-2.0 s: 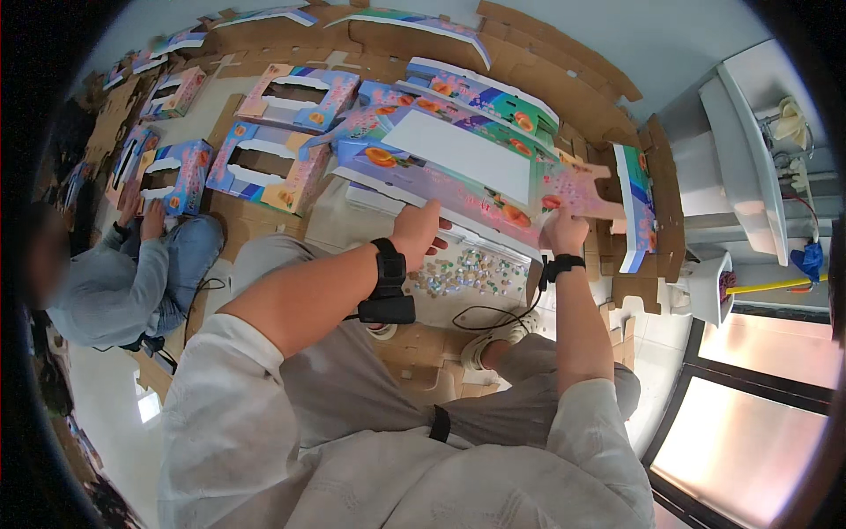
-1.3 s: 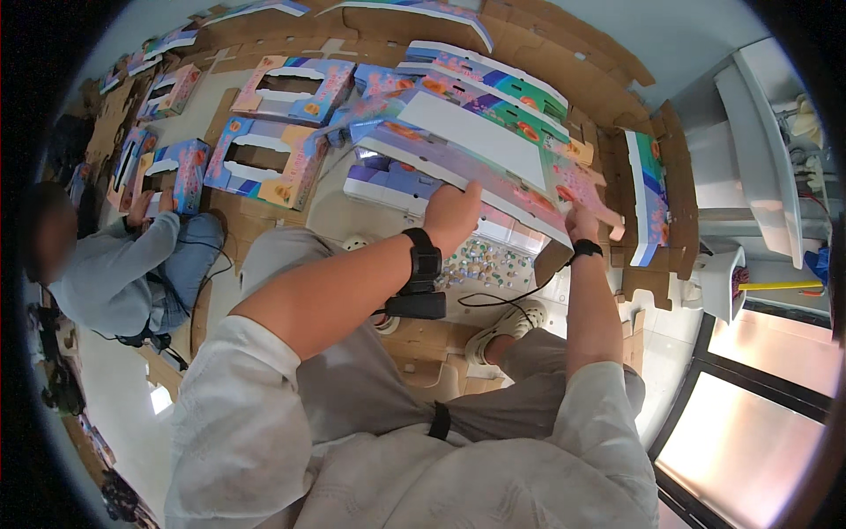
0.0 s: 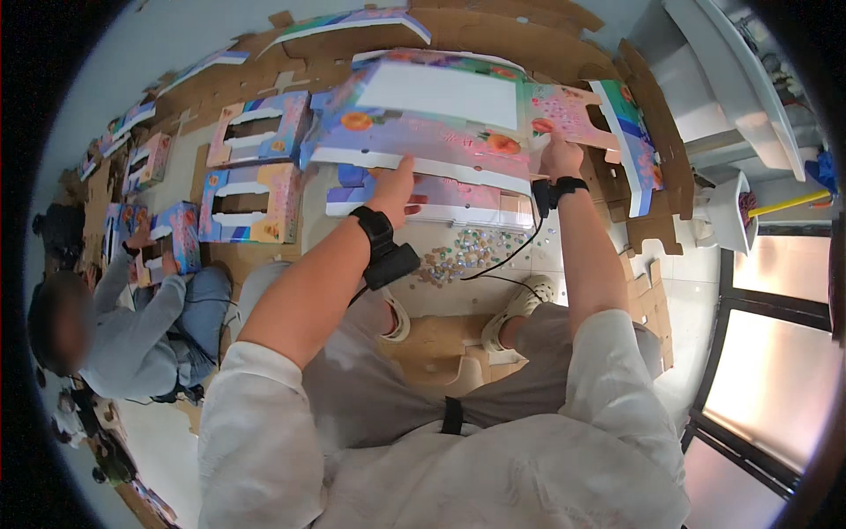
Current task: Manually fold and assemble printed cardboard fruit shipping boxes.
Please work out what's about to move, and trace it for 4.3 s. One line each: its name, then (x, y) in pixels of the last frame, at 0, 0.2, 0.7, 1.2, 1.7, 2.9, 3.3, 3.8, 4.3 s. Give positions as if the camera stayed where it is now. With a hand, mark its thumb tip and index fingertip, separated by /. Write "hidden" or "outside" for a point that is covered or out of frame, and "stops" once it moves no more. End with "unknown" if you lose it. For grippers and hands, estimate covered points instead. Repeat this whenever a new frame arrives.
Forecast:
flat printed peach box blank: (436, 98) (441, 113) (438, 120) (434, 123) (432, 124) (369, 167) stops
folded printed peach box: (249, 202) (249, 202) (249, 202) (249, 202) (249, 202) (195, 176) (480, 175) (606, 192) (584, 197)
left hand: (413, 156)/(418, 169) (415, 182)/(418, 194) (350, 112)/(344, 116) (346, 218)/(346, 185) (351, 226)/(352, 193) (238, 236)/(211, 210) (371, 321)/(399, 295) (557, 285)/(573, 250) (553, 280)/(543, 260)
right hand: (554, 128)/(549, 134) (542, 139)/(540, 148) (533, 165)/(543, 165) (512, 229)/(508, 197) (513, 237)/(510, 199) (497, 223)/(490, 194) (603, 202)/(588, 126) (615, 185)/(650, 158) (603, 186)/(639, 158)

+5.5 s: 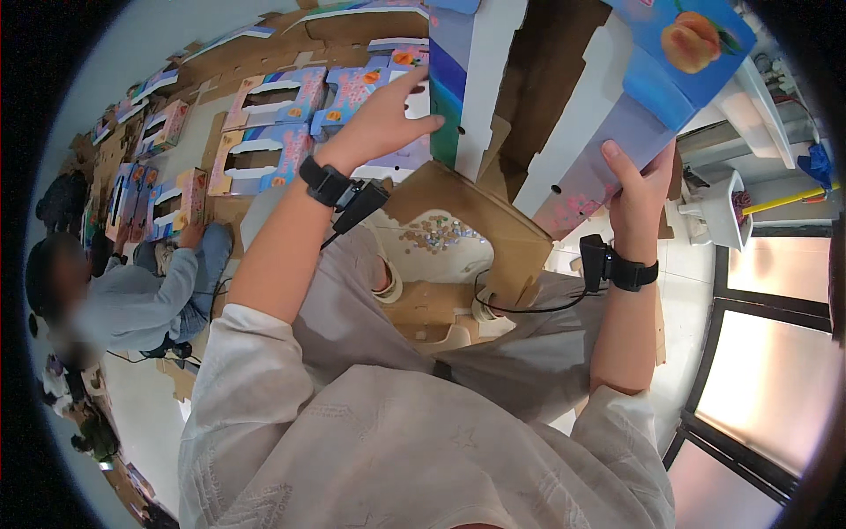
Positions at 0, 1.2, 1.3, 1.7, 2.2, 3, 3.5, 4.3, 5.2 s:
folded printed peach box: (555, 106) (484, 124) (485, 128) (486, 134) (491, 121) (522, 97) (459, 96) (435, 121) (439, 101)
left hand: (437, 118)/(440, 74) (392, 62)/(353, 3) (395, 80)/outside (388, 123)/(398, 25) (466, 133)/(465, 32) (488, 133)/(484, 98) (444, 72)/(445, 58) (369, 99)/(375, 79) (277, 59)/(284, 47)
right hand: (606, 143)/(650, 108) (563, 146)/(568, 113) (561, 154)/(574, 111) (544, 173)/(578, 111) (482, 174)/(546, 108) (508, 138)/(586, 108) (578, 133)/(576, 125) (522, 156)/(510, 160) (589, 150)/(568, 143)

